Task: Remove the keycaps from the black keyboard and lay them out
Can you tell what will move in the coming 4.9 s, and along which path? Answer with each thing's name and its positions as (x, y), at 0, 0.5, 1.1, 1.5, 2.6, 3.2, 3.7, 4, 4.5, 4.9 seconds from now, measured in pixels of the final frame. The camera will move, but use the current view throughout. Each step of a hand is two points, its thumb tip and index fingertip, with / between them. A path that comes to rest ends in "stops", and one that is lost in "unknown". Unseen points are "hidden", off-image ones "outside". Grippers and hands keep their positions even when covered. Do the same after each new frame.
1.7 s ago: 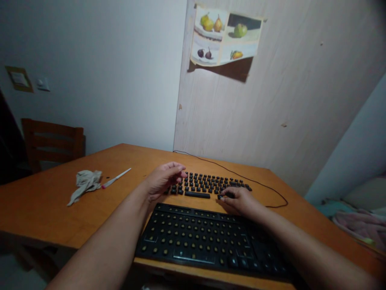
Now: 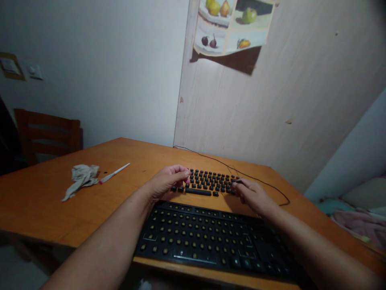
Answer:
wire keycap puller with black handle: (237, 181) (266, 212) (259, 244) (253, 246) (257, 251) (267, 259) (278, 244) (276, 239) (254, 234) (247, 224)
black keycap: (236, 262) (236, 262) (236, 262) (236, 262) (236, 262) (236, 262) (231, 256) (229, 253) (229, 225) (229, 222)
left hand: (190, 174)/(189, 178) (205, 194)/(203, 192) (220, 221)/(216, 216) (218, 222)/(214, 217) (219, 225)/(213, 217) (220, 226)/(214, 218) (231, 261)/(228, 253) (228, 257)/(230, 257) (229, 225)/(228, 223) (225, 218)/(229, 222)
right hand: (234, 185)/(232, 192) (255, 216)/(247, 219) (252, 253)/(247, 241) (247, 257)/(242, 246) (247, 256)/(245, 253) (256, 263)/(249, 259) (264, 244)/(259, 238) (266, 238)/(259, 236) (242, 236)/(230, 220) (239, 228)/(229, 224)

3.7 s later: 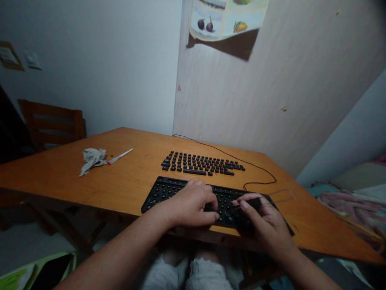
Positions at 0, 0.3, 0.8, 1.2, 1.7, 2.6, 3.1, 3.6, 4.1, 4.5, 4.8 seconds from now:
wire keycap puller with black handle: (254, 204) (253, 201) (235, 197) (231, 191) (234, 183) (226, 174) (225, 174) (225, 174) (228, 171) (243, 170) (250, 185)
black keycap: (218, 214) (216, 212) (216, 192) (217, 190) (220, 180) (217, 175) stops
left hand: (216, 217)/(216, 213) (215, 214)/(216, 215) (217, 191)/(216, 191) (214, 187)/(217, 190) (206, 183)/(210, 183) (206, 188)/(205, 189) (205, 188)/(204, 189) (206, 188)/(204, 189) (204, 188)/(205, 188) (205, 188)/(204, 189) (210, 191)/(204, 188)
right hand: (243, 204)/(241, 201) (245, 200)/(241, 201) (226, 199)/(218, 189) (224, 194)/(217, 192) (226, 184)/(221, 181) (220, 177)/(219, 176) (219, 177)/(217, 176) (218, 177)/(217, 176) (220, 172)/(221, 175) (240, 163)/(232, 171) (249, 174)/(239, 179)

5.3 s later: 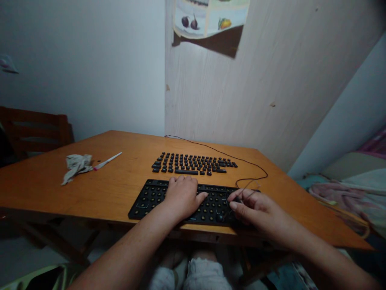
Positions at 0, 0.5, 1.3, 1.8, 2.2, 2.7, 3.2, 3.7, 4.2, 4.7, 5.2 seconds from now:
wire keycap puller with black handle: (238, 201) (233, 204) (231, 206) (237, 206) (244, 202) (249, 199) (248, 193) (237, 198) (236, 183) (226, 171) (224, 172)
black keycap: (220, 217) (220, 217) (220, 217) (220, 218) (221, 218) (219, 207) (218, 197) (218, 195) (221, 183) (217, 176) (215, 175)
left hand: (208, 194)/(195, 189) (208, 195)/(196, 189) (209, 195)/(196, 189) (209, 195)/(197, 189) (207, 194)/(199, 186) (222, 219)/(219, 219) (220, 195)/(218, 200) (215, 191)/(217, 199) (207, 184)/(208, 190) (197, 183)/(199, 186) (197, 183)/(199, 185)
right hand: (232, 204)/(230, 204) (227, 209)/(227, 210) (225, 212)/(223, 213) (231, 209)/(229, 208) (236, 204)/(233, 202) (246, 194)/(239, 197) (240, 195)/(234, 194) (224, 200)/(219, 197) (225, 187)/(224, 183) (219, 178)/(220, 176) (217, 177)/(217, 176)

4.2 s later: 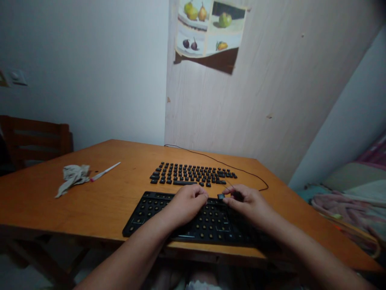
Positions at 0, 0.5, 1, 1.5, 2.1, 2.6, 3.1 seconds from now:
wire keycap puller with black handle: (236, 196) (226, 183) (224, 183) (223, 183) (239, 182) (249, 210) (244, 218)
black keycap: (221, 197) (217, 187) (215, 186) stops
left hand: (206, 197)/(208, 203) (196, 196)/(198, 198) stops
right hand: (225, 200)/(224, 196) (220, 190)/(220, 188) (217, 188)/(217, 187) (218, 188)/(218, 187) (236, 175)/(231, 184) (240, 214)/(239, 210) (237, 226)/(237, 222)

